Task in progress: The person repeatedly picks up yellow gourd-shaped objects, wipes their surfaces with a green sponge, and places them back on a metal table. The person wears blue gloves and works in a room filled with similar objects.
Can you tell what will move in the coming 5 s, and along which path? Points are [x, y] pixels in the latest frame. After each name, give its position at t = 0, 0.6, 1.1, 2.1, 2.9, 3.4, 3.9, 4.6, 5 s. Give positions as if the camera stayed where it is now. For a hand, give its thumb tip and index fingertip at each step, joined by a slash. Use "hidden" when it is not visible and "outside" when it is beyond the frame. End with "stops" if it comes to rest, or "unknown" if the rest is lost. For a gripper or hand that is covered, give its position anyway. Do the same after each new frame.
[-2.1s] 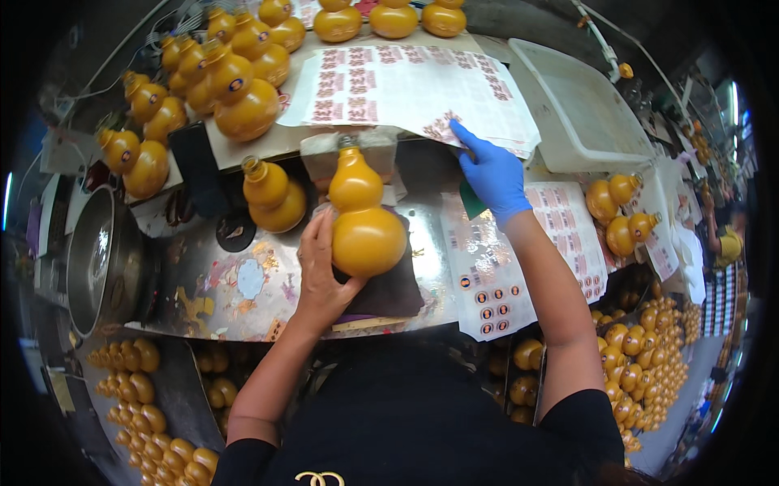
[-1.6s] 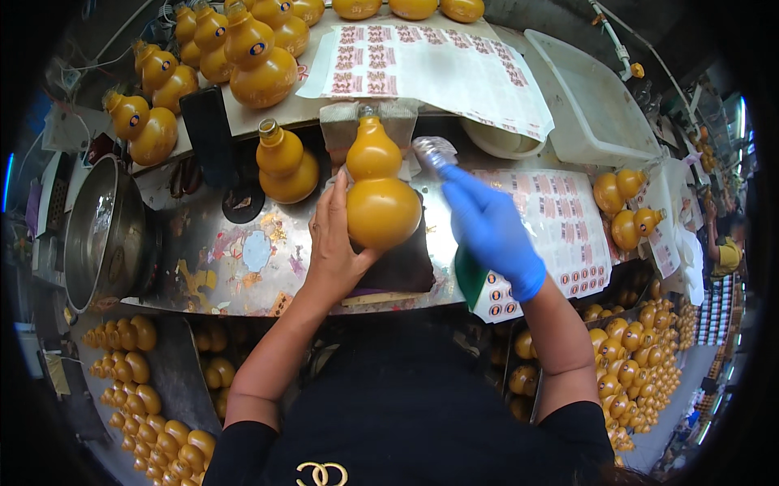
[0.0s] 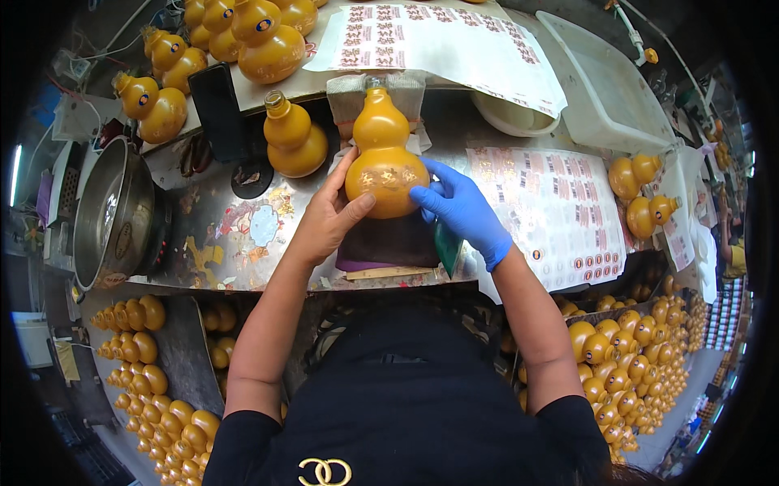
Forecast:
green flat squeegee: [448, 247] [446, 242] [444, 241] [426, 214] [367, 230] [465, 217] [446, 225] [448, 221] [452, 214]
left hand: [376, 196]/[358, 150] [374, 192]/[360, 154] [370, 194]/[358, 155] [372, 190]/[359, 152] [362, 180]/[367, 154] [370, 173]/[358, 142] [368, 175]/[355, 148] [392, 170]/[358, 129] [351, 163]/[351, 142]
right hand: [411, 191]/[413, 162] [410, 182]/[412, 165] [411, 181]/[413, 167] [416, 221]/[434, 196] [376, 248]/[365, 231] [472, 179]/[458, 185] [422, 171]/[405, 169] [411, 166]/[401, 173] [425, 157]/[410, 172]

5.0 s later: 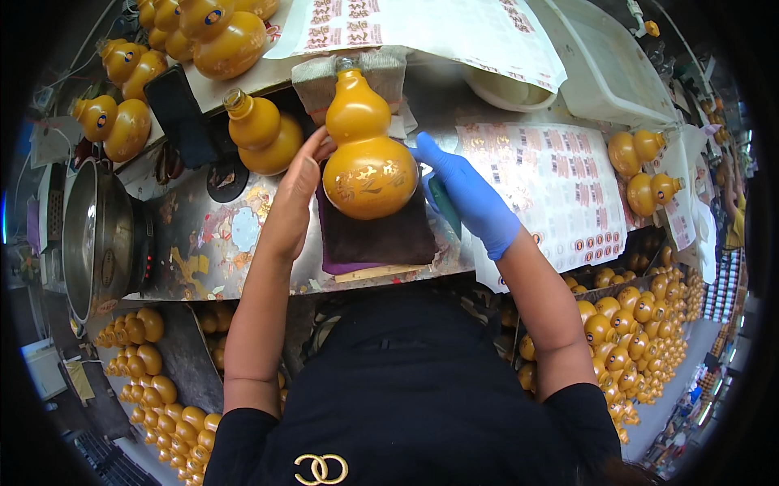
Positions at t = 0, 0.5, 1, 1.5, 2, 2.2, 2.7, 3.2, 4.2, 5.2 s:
green flat squeegee: [444, 204] [448, 169] [432, 188] [472, 202] [447, 206] [446, 203] [391, 160] [405, 158] [415, 198] [347, 137]
left hand: [326, 160]/[326, 130] [328, 171]/[337, 146] [327, 171]/[338, 148] [346, 164]/[333, 126] [340, 163]/[347, 148] [330, 162]/[345, 151] [340, 174]/[343, 142] [356, 160]/[343, 127] [326, 152]/[344, 135] [321, 147]/[357, 140]
right hand: [410, 144]/[395, 158] [452, 151]/[431, 154] [428, 189]/[438, 174] [448, 136]/[430, 151] [396, 148]/[386, 158] [400, 143]/[388, 159] [389, 161]/[384, 132] [405, 150]/[412, 127] [410, 209]/[411, 185] [346, 136]/[332, 108]

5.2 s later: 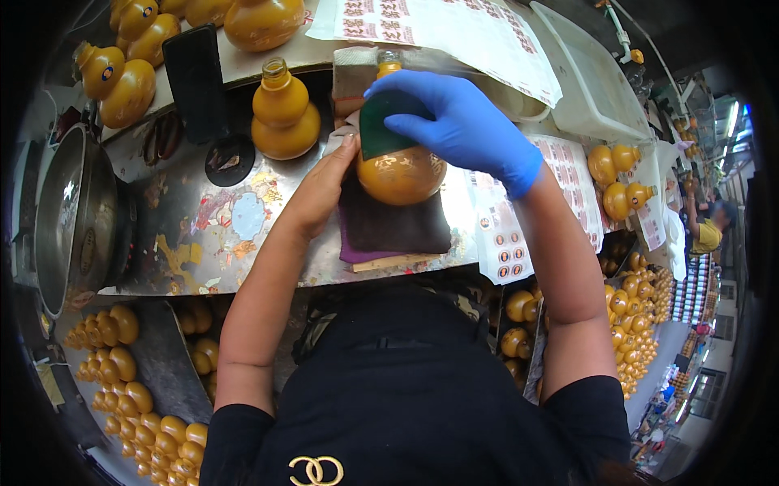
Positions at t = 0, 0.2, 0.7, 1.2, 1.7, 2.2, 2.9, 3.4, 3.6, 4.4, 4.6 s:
yellow gourd-shaped bottle: [399, 153] [395, 141] [394, 141] [385, 142] [349, 137] [378, 140] [394, 143] stops
green flat squeegee: [389, 124] [396, 100] [412, 215] [457, 131] [549, 287] [564, 260] [475, 125] [460, 169] stops
gold lettering decal: [400, 165] [397, 161] [397, 160] [390, 163] [350, 154] [382, 160] [396, 174] stops
small round logo sticker: hidden hidden hidden hidden [570, 264] [566, 210] [397, 110] [391, 113] stops
left hand: [347, 134]/[375, 133] [341, 128]/[367, 127] [363, 136]/[365, 123] [352, 131]/[350, 115] [306, 132]/[319, 117] [332, 115]/[330, 98] [370, 101]/[381, 95] [383, 106]/[377, 95] stops
right hand: [390, 123]/[377, 94] [402, 113]/[400, 90] [429, 242]/[418, 235] [462, 132]/[457, 120] [570, 261]/[562, 266] [565, 215]/[564, 216] [403, 90]/[411, 86] [402, 108]/[402, 115] [403, 105]/[401, 115] [405, 105]/[404, 118] [410, 101]/[403, 116]

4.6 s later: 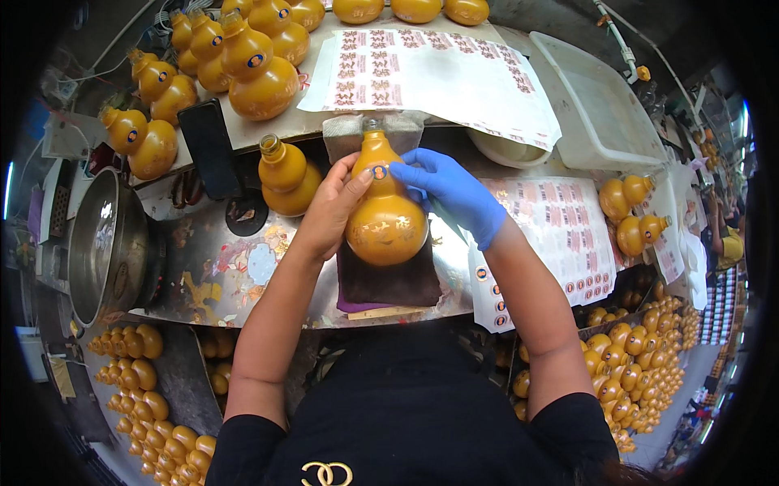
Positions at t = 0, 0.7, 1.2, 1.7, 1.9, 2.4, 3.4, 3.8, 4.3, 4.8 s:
green flat squeegee: [447, 222] [441, 229] [442, 227] [444, 219] [436, 227] [436, 219] [386, 210] [390, 147] [406, 167] [410, 150]
left hand: [368, 170]/[373, 157] [368, 168]/[374, 156] [364, 167]/[375, 158] [368, 159]/[380, 157] [369, 159]/[383, 162] [351, 156]/[376, 157] [366, 161]/[385, 158] [382, 186]/[385, 162] [366, 163]/[384, 160] [375, 168]/[383, 158]
right hand: [394, 166]/[395, 176] [387, 172]/[395, 178] [387, 171]/[397, 177] [389, 164]/[395, 181] [382, 163]/[396, 181] [407, 149]/[401, 182] [411, 215]/[399, 209] [390, 146]/[394, 123] [400, 165]/[416, 137] [402, 151]/[405, 126]

